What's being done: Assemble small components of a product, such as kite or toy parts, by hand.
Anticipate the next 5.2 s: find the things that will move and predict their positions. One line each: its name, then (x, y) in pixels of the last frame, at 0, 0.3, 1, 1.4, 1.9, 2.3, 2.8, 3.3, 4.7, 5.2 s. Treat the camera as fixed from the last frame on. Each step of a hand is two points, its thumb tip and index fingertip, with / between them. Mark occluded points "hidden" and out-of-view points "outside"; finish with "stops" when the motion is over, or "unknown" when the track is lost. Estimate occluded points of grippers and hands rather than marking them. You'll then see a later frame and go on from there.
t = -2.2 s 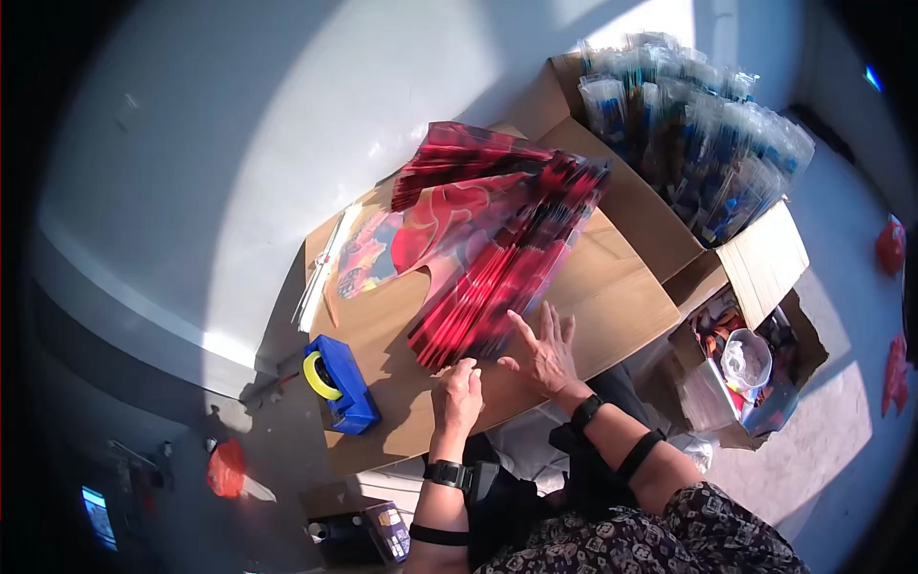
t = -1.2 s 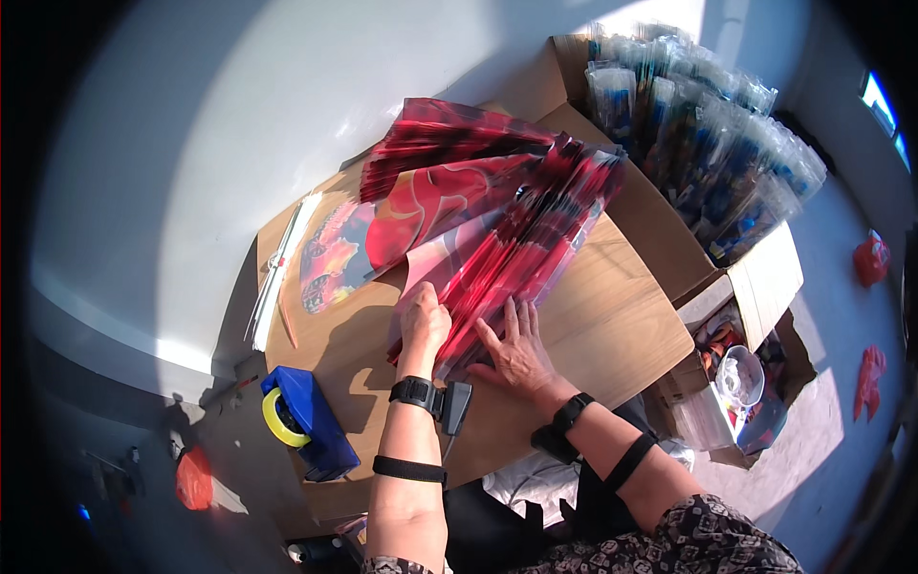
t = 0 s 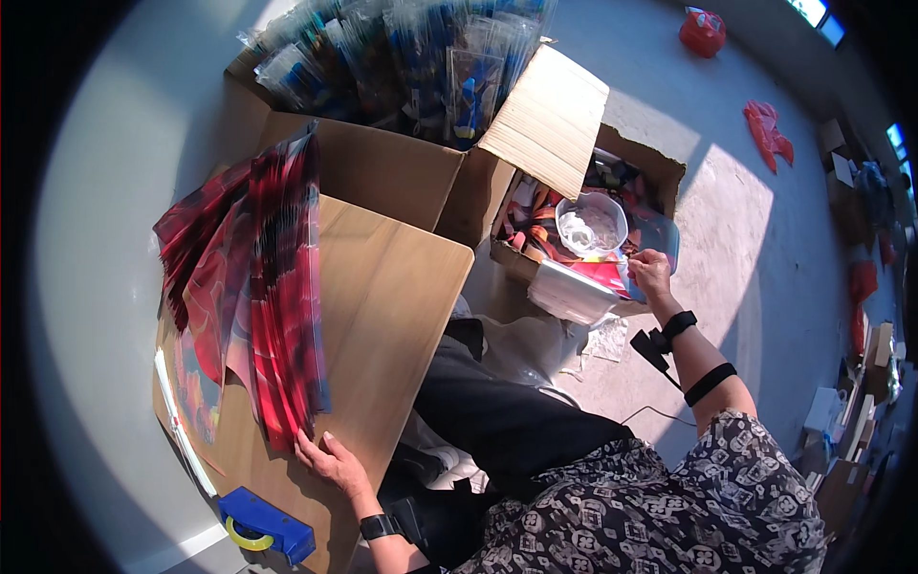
bundle of white rods tied with red string: (182, 433) (182, 433) (182, 433) (182, 433) (182, 433) (182, 433) (175, 429) (177, 429) (273, 486) (327, 502)
right hand: (630, 262)/(629, 263) (606, 277)/(609, 274) (604, 259)/(603, 251) (559, 254)/(558, 253) (361, 427)/(353, 423) (353, 457)/(342, 455) (355, 454)/(340, 455) (354, 456)/(341, 456) (343, 529)/(339, 522) (381, 519)/(387, 521)

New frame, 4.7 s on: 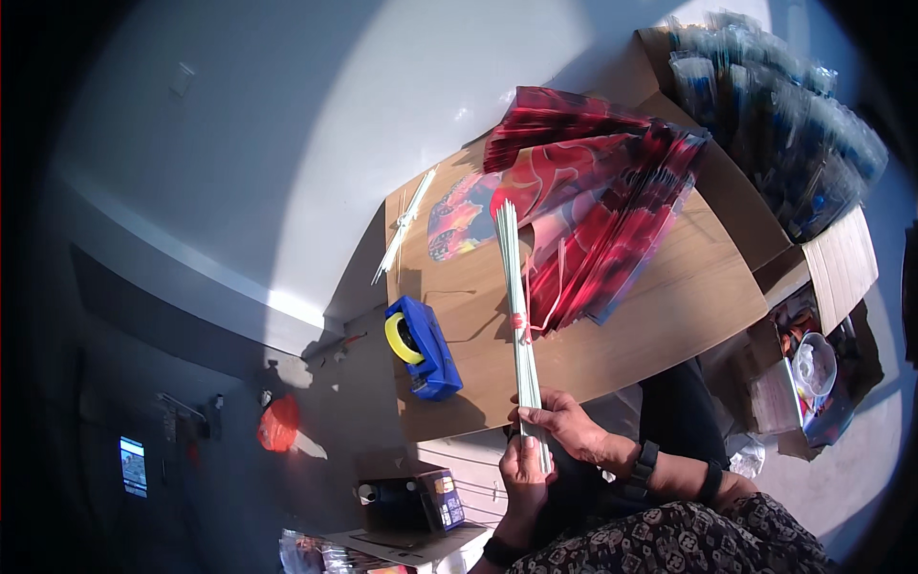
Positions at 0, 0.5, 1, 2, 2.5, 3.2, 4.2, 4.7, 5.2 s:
bundle of white rods tied with red string: (519, 327) (523, 377) (533, 389) (533, 389) (534, 391) (530, 388) (508, 372) (498, 368) (491, 363)
thick untied bunch of white rods: hidden hidden hidden hidden hidden hidden (528, 471) (515, 472) (513, 460)
left hand: (527, 436)/(540, 447) (542, 456)/(549, 463) (550, 462)/(545, 476) (551, 465)/(547, 473) (546, 464)/(542, 476) (546, 464)/(540, 473) (534, 493)/(546, 504) (523, 512)/(534, 524) (517, 497)/(535, 507)
right hand: (521, 408)/(513, 402) (533, 431)/(531, 437) (545, 446)/(537, 440) (543, 454)/(541, 455) (546, 458)/(542, 462) (549, 439)/(548, 458) (523, 416)/(521, 437) (513, 410)/(512, 427) (510, 407)/(511, 429)

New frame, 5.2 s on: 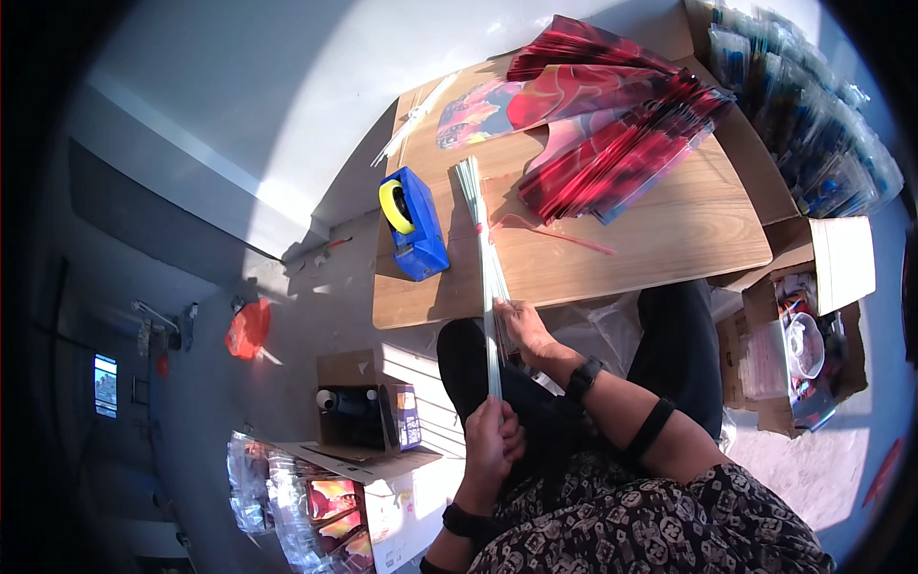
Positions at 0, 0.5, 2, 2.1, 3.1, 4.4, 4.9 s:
bundle of white rods tied with red string: (483, 244) (471, 247) (481, 223) stops
thick untied bunch of white rods: (492, 352) (479, 372) (624, 302) (630, 302) (618, 276) (575, 311) (522, 268)
clear plastic bowl of small connectors: (805, 346) (805, 346) (805, 346) (805, 346) (809, 359) (696, 215) (696, 215)
left hand: (490, 398)/(508, 413) (476, 437)/(492, 455) (576, 390)/(577, 399) (584, 386)/(585, 389) (592, 336)/(594, 358) (543, 379)/(543, 396) (524, 323)/(534, 337)
right hand: (496, 297)/(492, 323) (481, 284)/(479, 314) (614, 283)/(613, 289) (620, 282)/(620, 288) (797, 382)/(796, 384) (718, 261)/(717, 264) (614, 310)/(615, 313)

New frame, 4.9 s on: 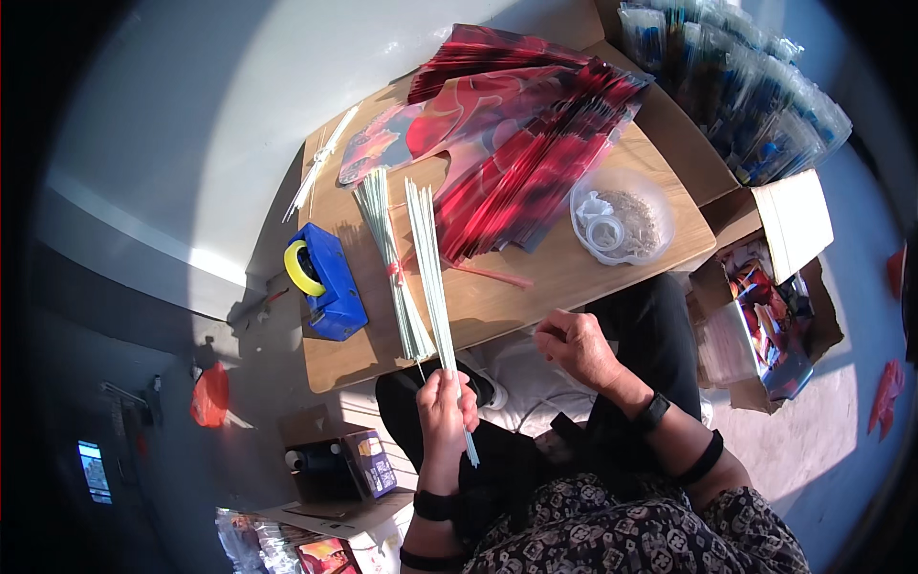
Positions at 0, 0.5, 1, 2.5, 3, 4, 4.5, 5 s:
thick untied bunch of white rods: (438, 313) (442, 303) (442, 267) (448, 246) stops
clear plastic bowl of small connectors: (621, 217) (621, 217) (623, 221) (575, 251) stops
small white cup with crumpled plastic: (602, 227) (602, 227) (602, 227) (637, 203) (645, 220) stops
left hand: (449, 371)/(464, 382) (456, 354)/(464, 363) (451, 349)/(457, 360) (552, 269)/(559, 247) (569, 260)/(572, 235) (573, 235)/(575, 215) (574, 252)/(579, 243) (591, 228)/(592, 226)
right hand: (543, 338)/(546, 340) (616, 268)/(616, 273) (619, 279)/(621, 269) (651, 201)/(653, 197) (657, 219)/(659, 213) (647, 218)/(617, 221) (661, 221)/(621, 220) (633, 215)/(602, 220)

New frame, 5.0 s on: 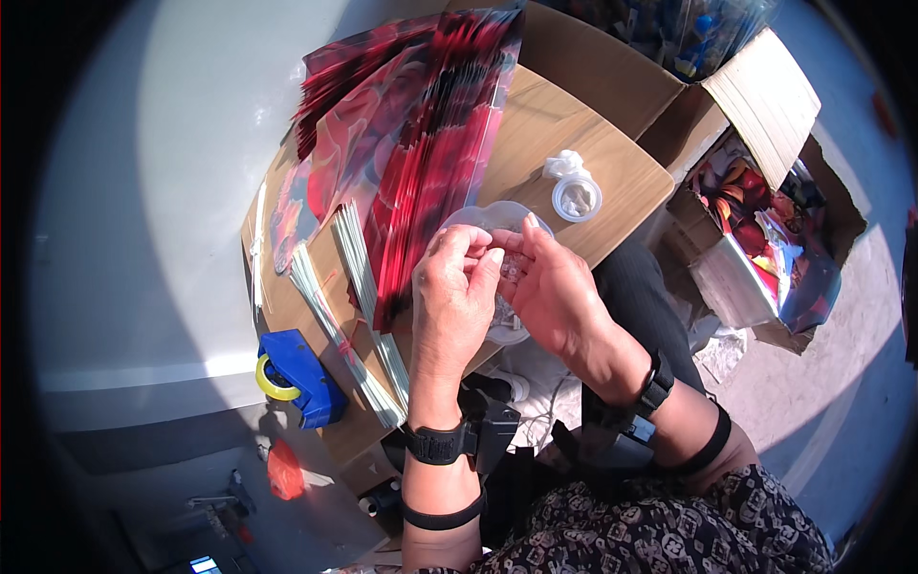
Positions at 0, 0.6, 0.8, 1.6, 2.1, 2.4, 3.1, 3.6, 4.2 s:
thin bunch of white rods: hidden hidden hidden hidden hidden hidden (351, 316) (409, 359) (360, 449)
left hand: (489, 252)/(488, 250) (490, 273)/(489, 266) (469, 271)/(469, 265) (494, 279)/(495, 272) (441, 271)/(437, 277) (398, 334)/(387, 339) (362, 342)/(367, 346) (427, 421)/(444, 425) (346, 491)/(340, 494)
right hand: (534, 213)/(502, 232) (546, 207)/(510, 227) (540, 209)/(505, 227) (539, 207)/(502, 227) (514, 225)/(494, 233) (514, 233)/(492, 243) (507, 237)/(489, 246) (447, 292)/(445, 307) (519, 317)/(511, 339)

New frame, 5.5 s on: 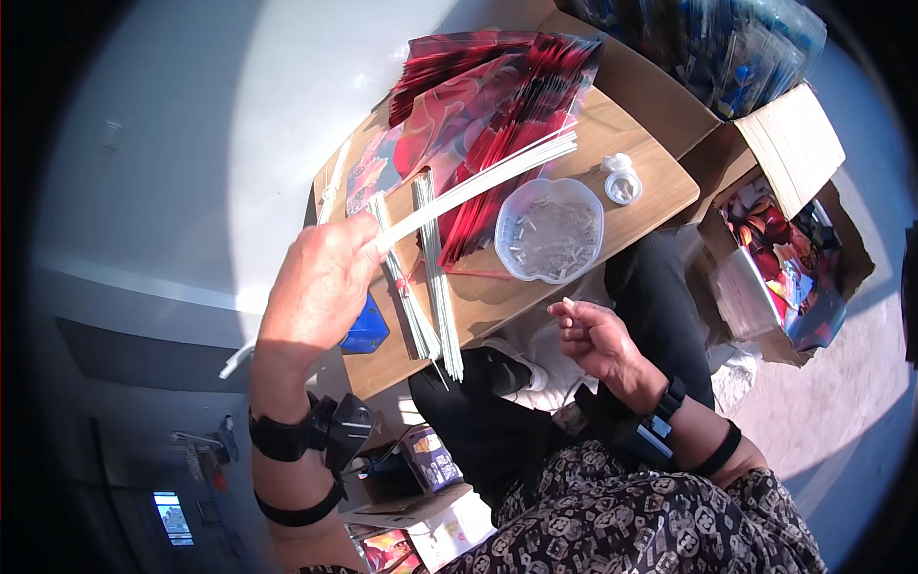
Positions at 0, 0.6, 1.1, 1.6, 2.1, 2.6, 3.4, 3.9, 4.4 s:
thin bunch of white rods: (416, 222) (517, 388) (534, 375) (515, 361) (501, 374) (496, 383) (504, 379) (501, 376) (496, 373)
single thin white rod: hidden hidden hidden (545, 352) (521, 365) (514, 375) (523, 374) stops
left hand: (380, 241)/(368, 260) (507, 438)/(520, 443) (527, 429)/(535, 432) (515, 421)/(522, 431) (487, 437)/(486, 446) (483, 447)/(483, 454) (488, 443)/(488, 451) (490, 441)/(492, 451) (491, 439)/(496, 450)
right hand: (567, 301)/(556, 312) (541, 357)/(543, 359) (545, 349)/(557, 356) (545, 350)/(557, 355) (559, 321)/(548, 323) (561, 304)/(548, 301) (566, 290)/(552, 297) (563, 299)/(549, 310) (536, 342)/(529, 345)

